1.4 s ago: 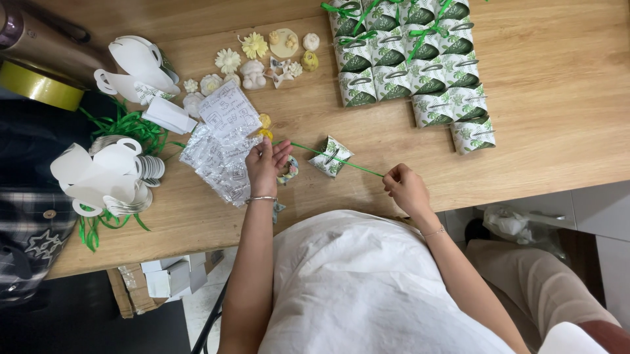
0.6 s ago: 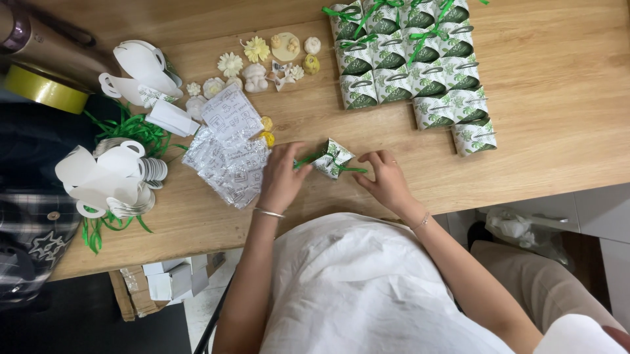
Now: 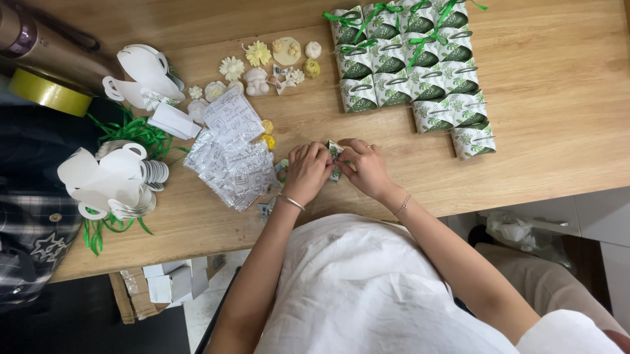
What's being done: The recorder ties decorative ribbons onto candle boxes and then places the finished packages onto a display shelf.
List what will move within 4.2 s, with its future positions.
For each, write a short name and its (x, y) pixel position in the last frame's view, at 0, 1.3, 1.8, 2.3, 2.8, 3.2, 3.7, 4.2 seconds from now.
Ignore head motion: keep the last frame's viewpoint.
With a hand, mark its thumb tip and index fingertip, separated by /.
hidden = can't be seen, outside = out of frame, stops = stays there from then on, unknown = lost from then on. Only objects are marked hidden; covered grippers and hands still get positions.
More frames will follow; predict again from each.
green satin ribbon: (334, 157) (339, 159) (341, 154) (336, 157) (340, 150) (337, 147) stops
left hand: (333, 168)/(328, 161) (326, 157)/(324, 159) (331, 155)/(320, 160) (322, 148)/(327, 153) (322, 146)/(329, 144) (328, 144)/(329, 138) (337, 149)/(333, 145) (339, 153)/(329, 133)
right hand: (339, 164)/(340, 158) (345, 156)/(349, 159) (350, 154)/(355, 161) (357, 156)/(353, 159) (361, 149)/(356, 151) (350, 136)/(345, 135) (343, 142)/(340, 139) (343, 147)/(345, 144)

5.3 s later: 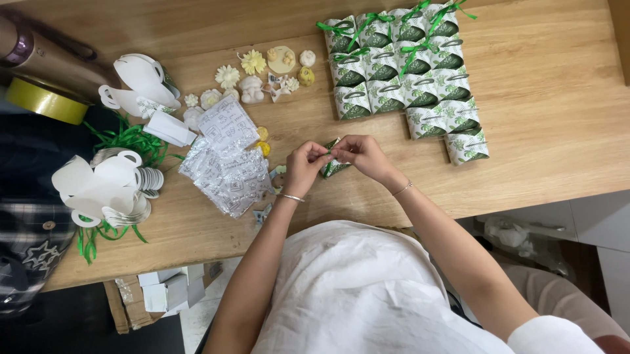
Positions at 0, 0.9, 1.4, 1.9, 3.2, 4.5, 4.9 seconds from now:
left hand: (331, 157)/(325, 155) (332, 161)/(331, 157) (335, 158)/(332, 156) (337, 161)/(330, 154) (336, 172)/(339, 169) (323, 174)/(324, 172) (326, 177)/(325, 175)
right hand: (336, 154)/(334, 153) (336, 150)/(335, 150) (336, 151)/(335, 150) (335, 155)/(336, 154) (342, 159)/(344, 161) (353, 148)/(358, 151) (352, 146)/(357, 144)

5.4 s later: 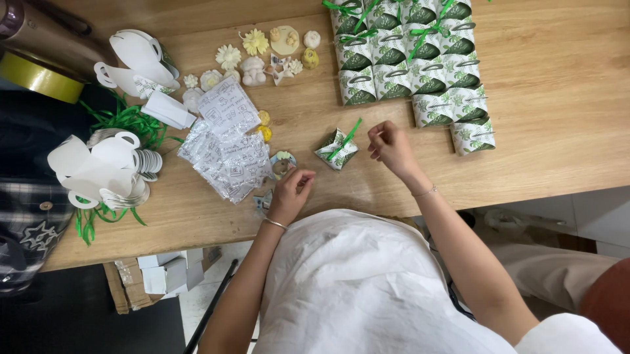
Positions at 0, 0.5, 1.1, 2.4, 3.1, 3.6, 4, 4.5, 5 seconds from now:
green and white leaf-patterned candle box: (337, 150) (335, 153) (307, 178) (311, 169) (323, 148) (332, 146) (335, 145) (327, 146) (327, 151)
green satin ribbon: (342, 146) (343, 145) (300, 153) (316, 135) (336, 122) (343, 124) (342, 123) (331, 128) (336, 129)
left hand: (312, 180)/(312, 175) (309, 206)/(309, 204) (313, 194)/(307, 145) (313, 170)/(307, 130) (309, 123)/(295, 73) (329, 126)/(319, 123) (330, 141)/(326, 133) (330, 142)/(313, 114) (331, 134)/(334, 127)
right hand: (371, 132)/(372, 136) (344, 145)/(351, 146) (303, 165)/(306, 153) (336, 148)/(342, 121) (339, 135)/(357, 105) (341, 132)/(357, 105) (342, 130)/(361, 108) (339, 137)/(353, 114) (337, 137)/(349, 113)

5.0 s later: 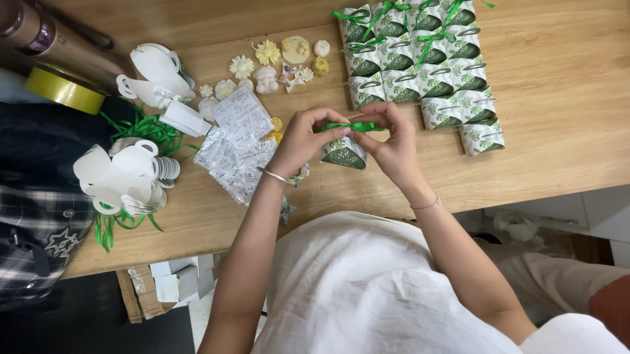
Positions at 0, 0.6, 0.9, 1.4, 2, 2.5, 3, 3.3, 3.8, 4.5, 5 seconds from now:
green and white leaf-patterned candle box: (344, 148) (340, 149) (339, 150) (337, 150) (337, 148) (335, 150) (334, 147) (334, 148) (334, 145) (334, 140) (333, 138)
green satin ribbon: (351, 127) (343, 142) (341, 144) (338, 146) (339, 144) (339, 141) (338, 141) (338, 141) (339, 142) (338, 135) (332, 132)
left hand: (346, 132)/(349, 126) (339, 144)/(335, 138) (337, 148)/(335, 141) (324, 151)/(322, 150) (327, 141)/(326, 141) (334, 135)/(326, 123) (324, 136)/(323, 132) (324, 133)/(323, 129) (326, 132)/(329, 127) (329, 131)/(327, 119) (324, 139)/(318, 120)
right hand: (353, 135)/(363, 111) (359, 149)/(361, 148) (356, 149)/(355, 150) (348, 154)/(355, 158) (351, 134)/(356, 137) (348, 134)/(349, 121) (354, 133)/(355, 133) (352, 138)/(353, 134) (354, 142)/(352, 137) (351, 138)/(352, 134) (358, 136)/(359, 132)

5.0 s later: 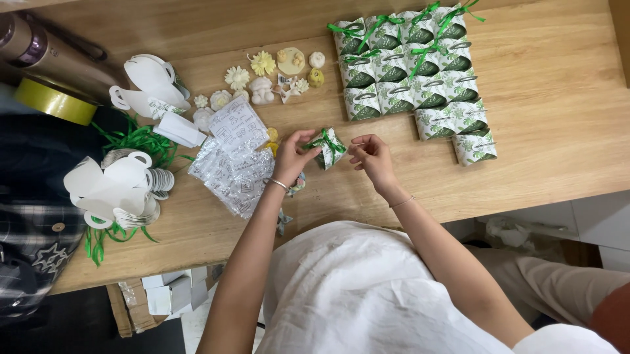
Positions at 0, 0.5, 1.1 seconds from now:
green and white leaf-patterned candle box: (328, 148) (320, 150) (287, 177)
green satin ribbon: (327, 143) (322, 142) (286, 172)
left hand: (319, 150)/(312, 131) (299, 203)/(296, 194) (290, 212)/(266, 153)
right hand: (352, 147)/(354, 143) (330, 148)/(333, 142) (306, 174)/(301, 164)

